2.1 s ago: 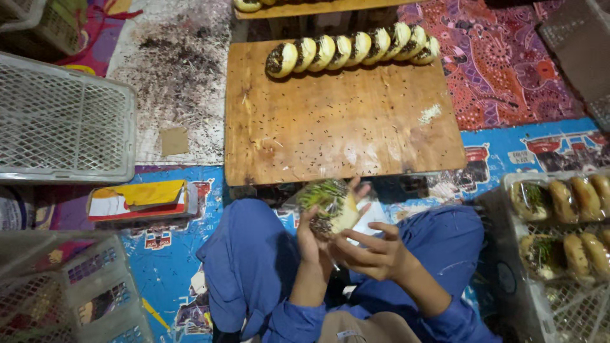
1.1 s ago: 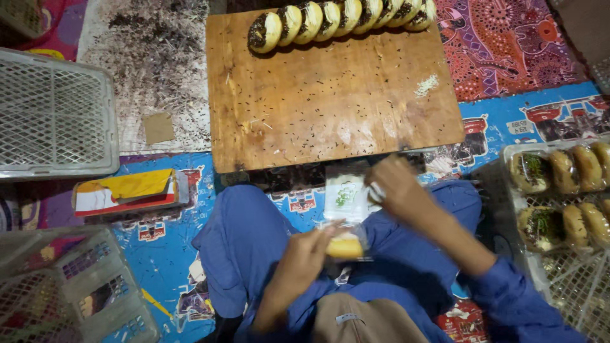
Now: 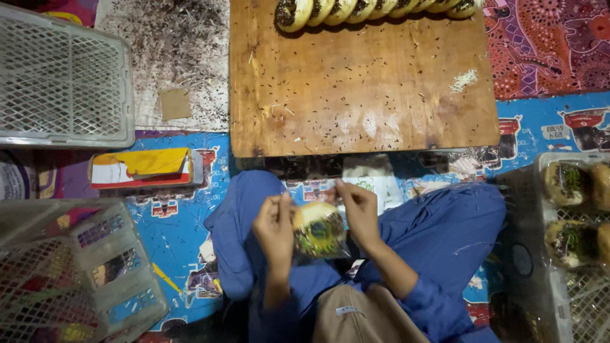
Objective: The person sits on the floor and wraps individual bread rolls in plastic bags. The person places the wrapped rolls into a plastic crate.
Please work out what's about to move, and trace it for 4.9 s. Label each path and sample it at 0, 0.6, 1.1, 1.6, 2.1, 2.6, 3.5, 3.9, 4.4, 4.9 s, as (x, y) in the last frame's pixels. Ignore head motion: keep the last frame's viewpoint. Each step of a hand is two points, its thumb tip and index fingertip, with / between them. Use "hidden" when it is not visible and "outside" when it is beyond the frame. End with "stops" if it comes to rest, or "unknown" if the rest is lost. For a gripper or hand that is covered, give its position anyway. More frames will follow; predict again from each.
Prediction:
ring-shaped bread roll in clear bag: (317, 230) (284, 197) (326, 169) (321, 165) stops
bread roll with sprinkles and cheese: (293, 13) (293, 13) (293, 13) (293, 13) (293, 13) (293, 13) (278, 14) (322, 151) (354, 178) (347, 180)
clear plastic bag with green logo: (370, 186) (370, 186) (366, 182) (387, 176) (396, 186) (394, 135) (195, 79) (252, 106) (302, 154) (355, 217)
left hand: (284, 194)/(289, 200) (267, 205)/(264, 209) (316, 172)/(309, 171) (367, 179)/(374, 187) (369, 185)/(373, 183) (397, 208)/(404, 186) (193, 143)/(202, 132) (242, 139)/(252, 123) (269, 160)/(276, 143) (290, 171)/(297, 149)
right hand: (339, 184)/(331, 195) (325, 197)/(328, 204) (371, 175)/(369, 174) (382, 206)/(381, 191) (376, 217)/(375, 197) (376, 193)/(372, 173) (281, 40)/outside (324, 171)/(343, 130) (353, 202)/(376, 162) (356, 211)/(373, 166)

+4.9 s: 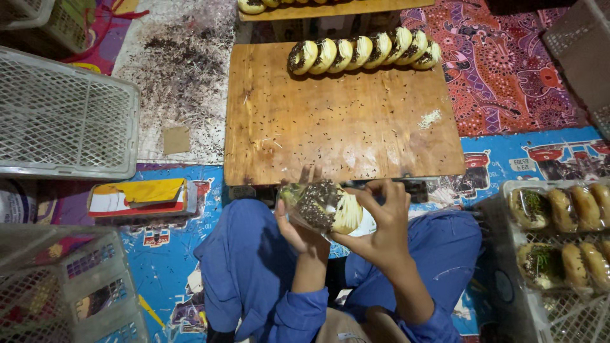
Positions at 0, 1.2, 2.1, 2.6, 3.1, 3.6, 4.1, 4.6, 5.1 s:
bread roll with sprinkles and cheese: (329, 208) (352, 270) (305, 218) (320, 254) (311, 249) (270, 241) (309, 202) (306, 196) (306, 196)
clear plastic bag with green logo: (303, 203) (352, 265) (305, 217) (320, 256) (310, 252) (272, 242) (309, 202) (306, 196) (306, 196)
clear plastic bag with green logo: hidden hidden (351, 208) (351, 208) (351, 208) (351, 208) (348, 216) (346, 205) (301, 128)
left hand: (278, 201)/(285, 181) (332, 233)/(335, 226) (293, 222)/(290, 203) (296, 223)/(303, 220) (280, 216)/(282, 222) (256, 243)/(251, 250) (296, 203)/(286, 202) (348, 208)/(347, 205) (268, 170)/(280, 157)
right hand: (336, 235)/(349, 192) (348, 240)/(344, 231) (395, 233)/(398, 233) (330, 226)/(330, 229) (325, 208)/(316, 215) (298, 248)/(299, 252) (355, 213)/(357, 215) (353, 227)/(349, 219) (315, 221)/(299, 184)

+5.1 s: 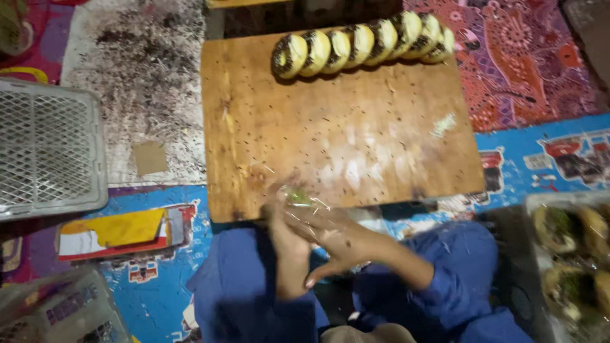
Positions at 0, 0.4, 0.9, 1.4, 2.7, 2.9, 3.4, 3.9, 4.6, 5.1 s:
bread roll with sprinkles and cheese: (289, 56) (279, 56) (296, 208) (322, 249) outside (355, 334) (290, 260) (326, 299) (290, 248) (308, 221)
clear plastic bag with green logo: (303, 205) (203, 176) (282, 209) (325, 276) outside outside (291, 273) (327, 307) (290, 251) (308, 221)
left hand: (260, 206)/(272, 184) (191, 197)/(201, 189) (257, 210)/(264, 179) (308, 235)/(313, 213) (349, 315)/(348, 302) (348, 313)/(342, 304) (290, 293)/(268, 264) (302, 263)/(306, 264) (274, 249)/(269, 256) (343, 236)/(331, 220)
right hand: (320, 266)/(298, 222) (282, 80)/(280, 24) (297, 234)/(323, 177) (338, 289)/(332, 292) (370, 327)/(347, 304) (362, 314)/(349, 295) (373, 277)/(377, 253) (343, 251)/(326, 263) (346, 231)/(347, 229) (363, 234)/(363, 229)

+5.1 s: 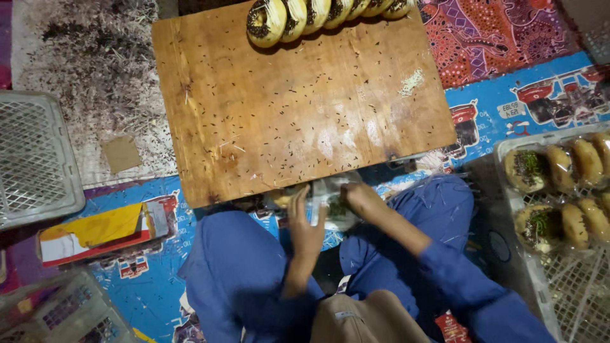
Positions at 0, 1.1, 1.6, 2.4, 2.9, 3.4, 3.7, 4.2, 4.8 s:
bread roll with sprinkles and cheese: (266, 22) (249, 35) (267, 206) (270, 216) (344, 319) (335, 310) (276, 269) (336, 289) (267, 255)
clear plastic bag with green logo: (333, 203) (174, 161) (225, 210) (259, 265) outside outside (274, 287) (339, 319) (266, 263)
left hand: (322, 205)/(309, 191) (161, 186)/(179, 167) (218, 209)/(221, 172) (269, 212)/(278, 177) (322, 249)/(330, 244) (323, 260)/(319, 262) (266, 254)/(269, 237) (313, 250)/(316, 244) (255, 252)/(254, 233)
right hand: (346, 203)/(345, 198) (258, 62)/(249, 0) (276, 225)/(287, 166) (289, 237)/(301, 198) (323, 253)/(327, 242) (338, 262)/(334, 252) (411, 182)/(412, 181) (330, 261)/(309, 241) (414, 186)/(417, 188)

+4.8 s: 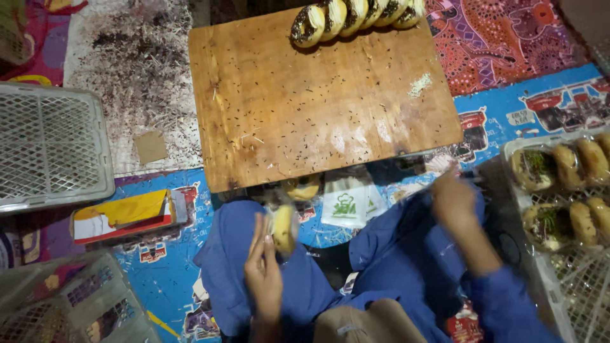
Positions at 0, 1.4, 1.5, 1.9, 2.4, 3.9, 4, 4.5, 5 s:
bread roll with sprinkles and cheese: (283, 230) (270, 231) (290, 201) (294, 195) (264, 276) (589, 264) (593, 269) stops
clear plastic bag with green logo: (283, 230) (271, 232) (290, 202) (294, 195) (264, 276) (589, 264) (593, 269) stops
left hand: (270, 235)/(270, 218) (256, 239)/(252, 246) (272, 212)/(268, 218) (283, 183)/(285, 182) (358, 226)/(355, 205) (563, 299)/(593, 272) (571, 297)/(599, 269) (477, 259)/(486, 249) (357, 216)/(337, 198)
right hand: (425, 184)/(429, 187) (322, 219)/(325, 219) (341, 198)/(344, 192) (306, 185)/(308, 187) (298, 299)/(276, 256) outside outside (586, 236)/(587, 224) (360, 191)/(366, 189)

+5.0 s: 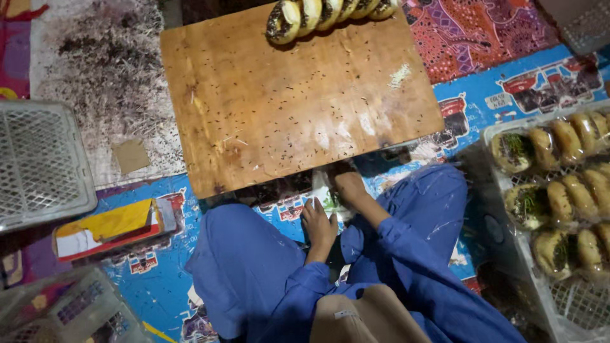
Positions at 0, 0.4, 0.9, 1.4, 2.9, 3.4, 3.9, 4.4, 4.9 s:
bread roll with sprinkles and cheese: (283, 22) (283, 22) (283, 22) (275, 27) (346, 258) (350, 273) (274, 221) (303, 258) (250, 241)
clear plastic bag with green logo: (331, 195) (331, 197) (365, 174) (195, 191) (342, 256) (350, 274) (274, 222) (303, 260) (254, 242)
left hand: (335, 215)/(315, 199) (326, 206)/(313, 202) (373, 219)/(366, 202) (169, 188)/(175, 177) (318, 228)/(316, 223) (332, 257)/(333, 251) (266, 244)/(251, 221) (267, 231)/(274, 235) (231, 247)/(230, 259)
right hand: (338, 189)/(344, 187) (333, 184)/(335, 180) (353, 203)/(350, 177) (276, 59)/(266, 7) (329, 240)/(321, 230) (345, 262)/(326, 249) (378, 214)/(367, 191) (308, 211)/(297, 225) (296, 227)/(296, 233)

